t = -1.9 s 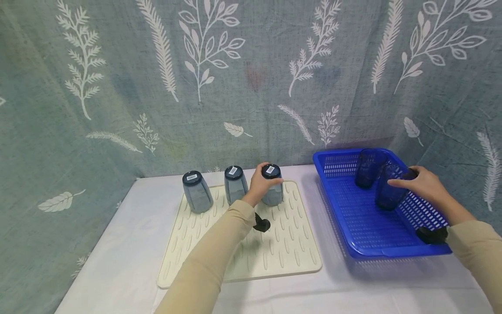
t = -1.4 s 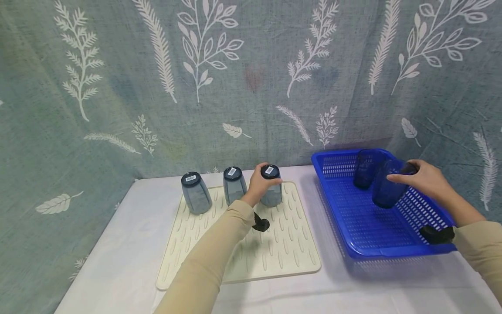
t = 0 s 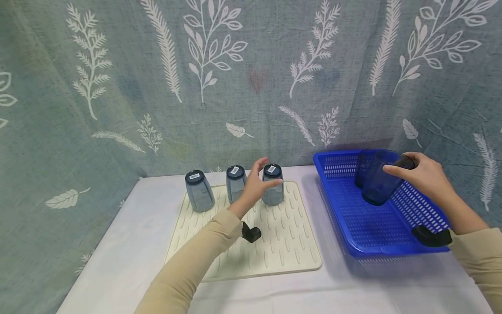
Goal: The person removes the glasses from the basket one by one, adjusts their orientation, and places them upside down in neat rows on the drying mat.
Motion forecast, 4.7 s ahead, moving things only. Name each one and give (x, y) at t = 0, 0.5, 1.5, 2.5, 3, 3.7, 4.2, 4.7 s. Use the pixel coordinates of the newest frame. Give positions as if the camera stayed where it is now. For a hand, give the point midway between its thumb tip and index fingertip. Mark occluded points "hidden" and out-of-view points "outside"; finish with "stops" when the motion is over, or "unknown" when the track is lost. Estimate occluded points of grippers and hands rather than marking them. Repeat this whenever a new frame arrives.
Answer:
translucent blue drinking glass: (383, 179) (374, 176) (354, 175) (326, 184) (317, 187) (309, 193) (301, 196) (296, 198)
left hand: (265, 168) (267, 173) (268, 190) (265, 199) (265, 202) (265, 206) stops
right hand: (387, 159) (380, 158) (362, 158) (333, 166) (325, 170) (317, 176) (310, 180) (304, 184)

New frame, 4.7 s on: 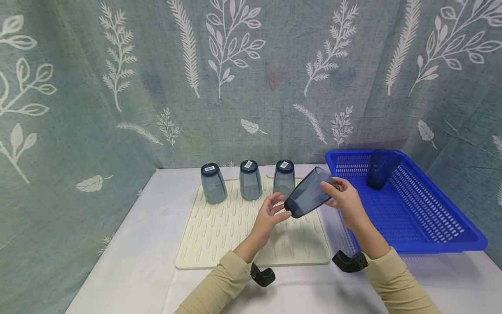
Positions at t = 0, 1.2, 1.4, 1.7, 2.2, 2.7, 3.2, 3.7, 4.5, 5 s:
translucent blue drinking glass: (308, 193) (294, 191) (294, 191) (293, 190) (288, 189) (280, 189) (275, 190) (271, 192) (258, 196) (247, 200)
left hand: (275, 202) (270, 197) (268, 196) (267, 194) (261, 191) (252, 185) (247, 181) (242, 179) (236, 180) (230, 185)
right hand: (317, 180) (304, 184) (302, 183) (301, 183) (297, 181) (290, 185) (283, 191) (278, 198) (276, 204) (277, 202)

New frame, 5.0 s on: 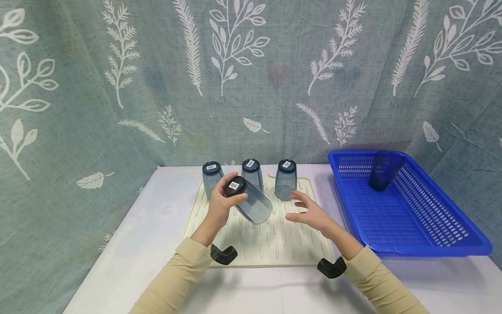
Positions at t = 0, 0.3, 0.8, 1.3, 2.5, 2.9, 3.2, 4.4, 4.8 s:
translucent blue drinking glass: (249, 200) (240, 202) (228, 204) (220, 205) (203, 210) stops
left hand: (232, 184) (226, 185) (217, 187) (209, 187) (196, 191) stops

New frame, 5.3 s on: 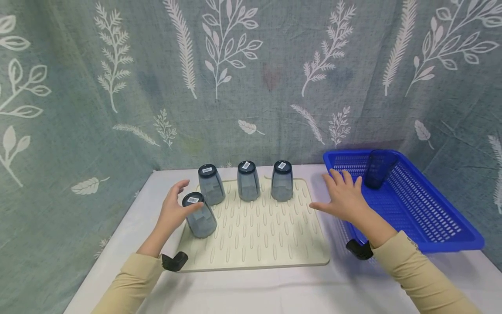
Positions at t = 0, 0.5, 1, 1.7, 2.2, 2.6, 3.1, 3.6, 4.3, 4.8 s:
right hand: (308, 189) (315, 183) (323, 176) (339, 169) (358, 163) (368, 161) (378, 164) (379, 163) (380, 160) (384, 158)

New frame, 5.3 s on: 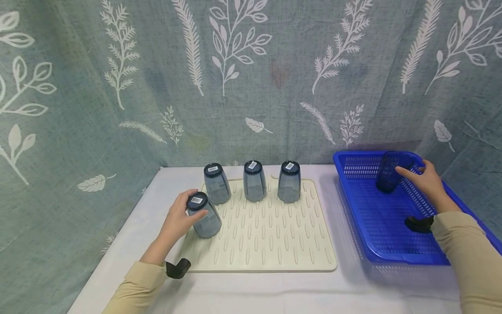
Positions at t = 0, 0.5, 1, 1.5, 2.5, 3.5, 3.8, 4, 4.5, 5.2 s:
translucent blue drinking glass: (392, 173) (392, 173) (392, 173) (392, 172) (393, 172) (395, 170) (395, 168) (394, 166) (391, 163) (384, 162)
right hand: (403, 164) (397, 164) (396, 161) (393, 159) (392, 161) (395, 157) (394, 153) (392, 151) (392, 147) (385, 145)

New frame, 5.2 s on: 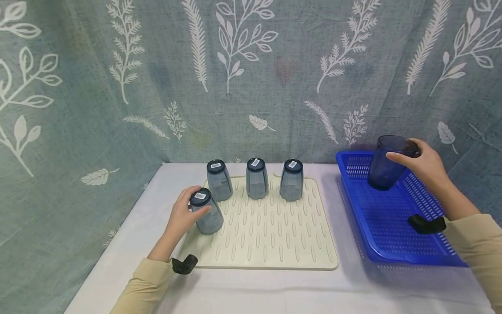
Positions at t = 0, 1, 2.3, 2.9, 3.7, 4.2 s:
translucent blue drinking glass: (389, 162) (368, 168) (338, 185) (327, 189) (319, 189) (313, 187)
left hand: (197, 196) (197, 196) (198, 192) (203, 189) (219, 189) (233, 191)
right hand: (390, 145) (367, 150) (337, 165) (329, 171) (324, 175) (320, 175)

